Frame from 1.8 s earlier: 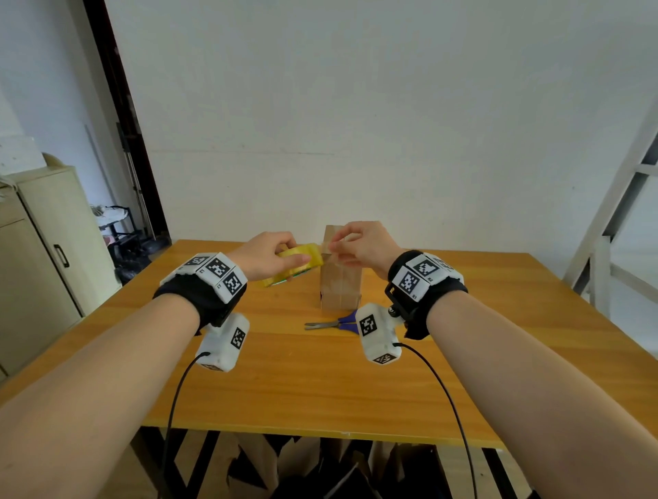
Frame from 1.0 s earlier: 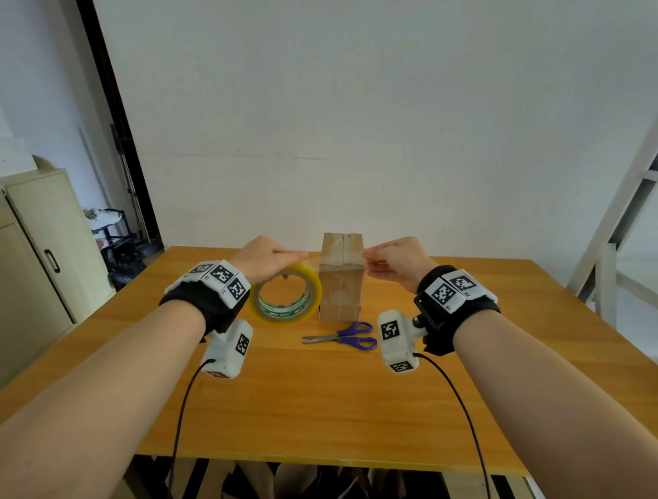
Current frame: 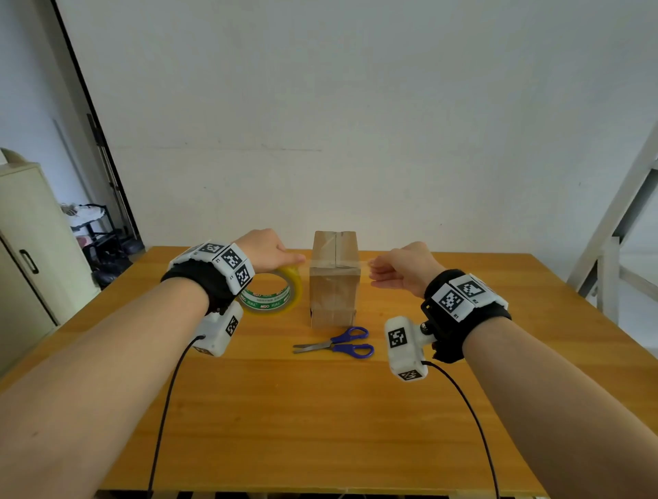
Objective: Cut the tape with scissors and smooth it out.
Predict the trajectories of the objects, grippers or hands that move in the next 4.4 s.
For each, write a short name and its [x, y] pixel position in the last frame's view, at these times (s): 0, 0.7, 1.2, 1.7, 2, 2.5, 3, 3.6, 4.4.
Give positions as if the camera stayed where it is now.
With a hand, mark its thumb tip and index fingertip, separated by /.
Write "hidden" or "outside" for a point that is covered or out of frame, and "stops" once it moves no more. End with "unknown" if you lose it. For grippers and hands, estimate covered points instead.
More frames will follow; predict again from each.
yellow tape roll: [268, 288] [266, 287] [272, 287] [276, 288] [276, 289] [275, 289] [264, 298] [264, 302] [263, 305]
blue-handled scissors: [336, 344] [336, 344] [336, 344] [336, 344] [336, 344] [336, 344] [336, 344] [337, 343] [344, 329]
left hand: [305, 258]/[270, 260] [304, 261]/[269, 261] [315, 265]/[274, 260] [314, 257]/[275, 261] [316, 260]/[281, 265] [288, 266]/[293, 264] [289, 274]/[294, 268] [287, 273]/[291, 268] [293, 279]/[289, 269]
right hand: [373, 267]/[372, 269] [368, 268]/[367, 269] [368, 270]/[368, 269] [372, 264]/[376, 262] [392, 255]/[390, 250] [340, 283]/[312, 254] [342, 280]/[315, 254] [363, 340]/[355, 326] [344, 342]/[351, 348]

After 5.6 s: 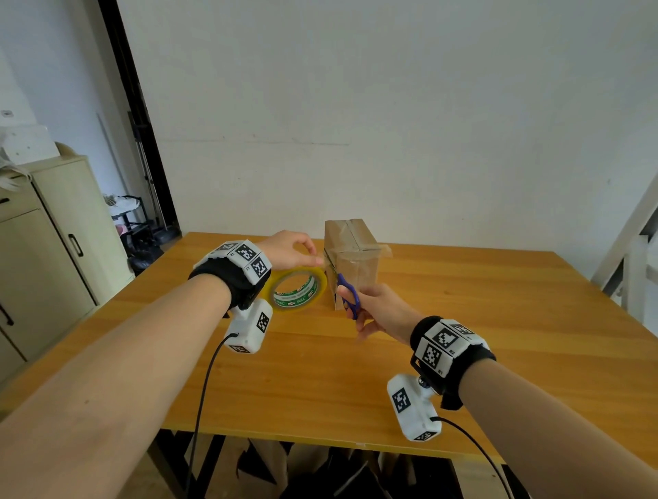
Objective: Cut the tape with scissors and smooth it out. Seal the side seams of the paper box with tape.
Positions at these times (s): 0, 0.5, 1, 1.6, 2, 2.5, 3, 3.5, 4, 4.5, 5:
yellow tape roll: [295, 286] [279, 276] [263, 313] [269, 311] [280, 313] [294, 293] stops
brown cardboard box: [352, 262] [352, 262] [352, 262] [352, 262] [352, 262] [335, 262] [341, 261] [342, 263] [347, 262] stops
blue-handled scissors: [344, 287] [344, 282] [340, 284] [341, 292] [342, 292] [342, 292] [345, 295] [326, 330] [346, 328] stops
left hand: [324, 262]/[317, 258] [307, 274]/[302, 264] [297, 304]/[293, 300] [284, 320]/[273, 309] [298, 316]/[278, 308] [286, 253]/[330, 242] [288, 251]/[332, 245] [295, 250]/[335, 244] [332, 266]/[343, 242] [308, 257]/[331, 235] [342, 274]/[335, 233]
right hand: [336, 286]/[341, 307] [336, 288]/[342, 305] [333, 291]/[341, 307] [332, 298]/[345, 313] [330, 296]/[345, 310] [333, 300]/[347, 314] [332, 307]/[355, 313] [324, 346]/[352, 347] [359, 339]/[364, 329] [382, 276]/[378, 275] [389, 263]/[381, 256]

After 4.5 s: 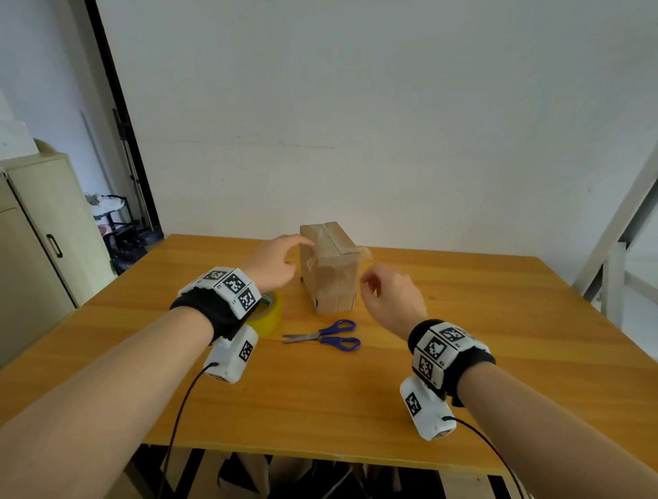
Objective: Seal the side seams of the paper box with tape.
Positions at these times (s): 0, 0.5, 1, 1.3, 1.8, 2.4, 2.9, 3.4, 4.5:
left hand: [289, 263]/[314, 240] [325, 280]/[318, 238] [313, 282]/[312, 240] [313, 282]/[309, 243] [280, 278]/[297, 245] [304, 294]/[302, 248] [307, 293]/[304, 254] [311, 285]/[312, 243] [325, 254]/[333, 238]
right hand: [365, 282]/[360, 281] [372, 269]/[365, 261] [356, 256]/[356, 259] [356, 261]/[354, 261] [366, 284]/[366, 263] [361, 290]/[365, 260] [368, 290]/[373, 252] [362, 290]/[361, 244] [347, 261]/[346, 238]

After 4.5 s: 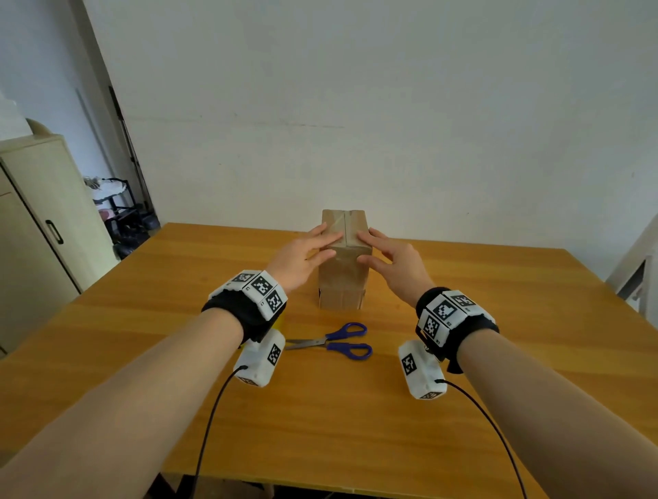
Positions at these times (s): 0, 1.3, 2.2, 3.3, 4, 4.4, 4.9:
brown cardboard box: [343, 259] [344, 260] [344, 260] [332, 282] [333, 253] [340, 258] [343, 272]
left hand: [333, 251]/[342, 231] [329, 259]/[342, 237] [323, 255]/[336, 237] [328, 260]/[319, 244] [350, 245]/[297, 219] [323, 266]/[316, 241] [304, 281]/[312, 256]
right hand: [358, 258]/[357, 231] [354, 253]/[350, 229] [368, 247]/[374, 236] [375, 261]/[378, 235] [357, 236]/[362, 228] [347, 273]/[364, 235] [354, 283]/[372, 244]

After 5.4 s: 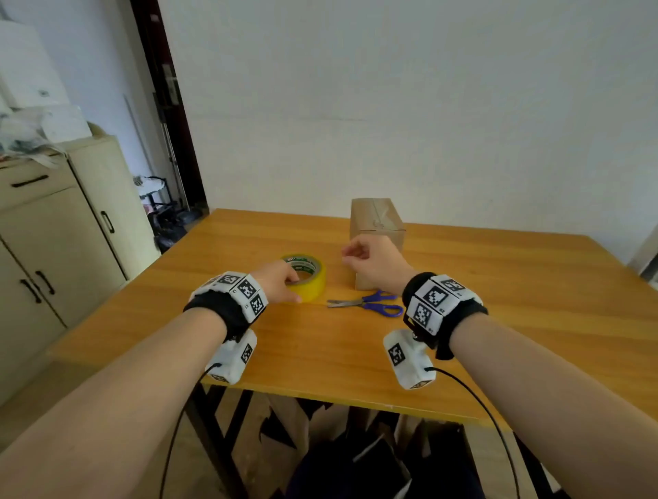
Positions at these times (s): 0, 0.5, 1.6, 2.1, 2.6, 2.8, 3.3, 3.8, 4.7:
yellow tape roll: [302, 277] [299, 269] [308, 249] [311, 257] [338, 253] [353, 258] [330, 255] [313, 245] [309, 243]
left hand: [304, 298]/[299, 286] [300, 278]/[301, 265] [315, 241]/[315, 237] [322, 239]/[309, 253] [344, 236]/[341, 243] [353, 236]/[358, 244] [346, 223]/[319, 246] [342, 223]/[309, 231] [342, 225]/[321, 242]
right hand: [344, 257]/[340, 254] [329, 263]/[326, 244] [339, 224]/[335, 228] [347, 235]/[344, 234] [366, 228]/[365, 222] [380, 223]/[379, 218] [409, 218]/[408, 218] [419, 228]/[419, 228] [412, 233]/[415, 232]

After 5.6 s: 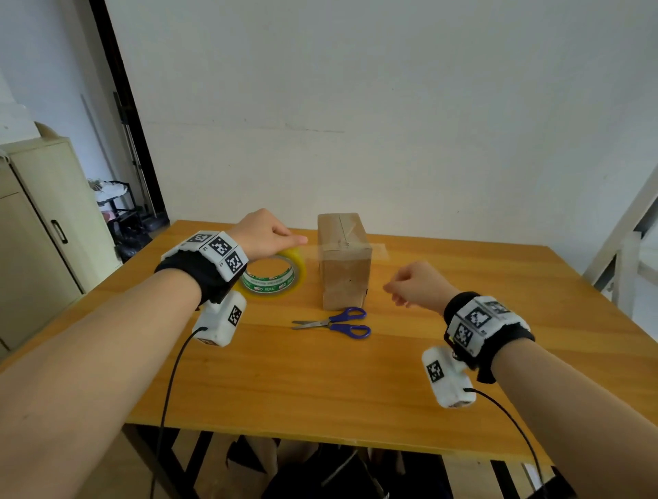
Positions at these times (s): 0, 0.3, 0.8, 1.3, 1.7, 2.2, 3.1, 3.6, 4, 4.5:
yellow tape roll: [271, 271] [262, 277] [269, 286] [271, 291] [274, 289] [274, 288] [252, 299] [265, 304] [263, 324] [265, 321]
blue-handled scissors: [334, 323] [335, 324] [344, 322] [346, 315] [325, 298] [324, 292] [336, 293] [335, 297] [339, 303] [343, 301]
left hand: [309, 238]/[298, 243] [296, 244]/[293, 252] [292, 250]/[300, 253] [294, 252]/[303, 255] [295, 249]/[305, 253] [296, 248]/[302, 251] [279, 271]/[278, 273] [286, 302]/[281, 299] [284, 329]/[288, 297] [280, 265]/[332, 247]
right hand: [385, 285]/[388, 293] [355, 320]/[349, 309] [361, 327]/[363, 333] [341, 320]/[347, 339] [315, 297]/[321, 320] [317, 295]/[319, 313] [329, 300]/[332, 313] [327, 306]/[336, 318] [325, 307]/[339, 320] [330, 306]/[350, 318]

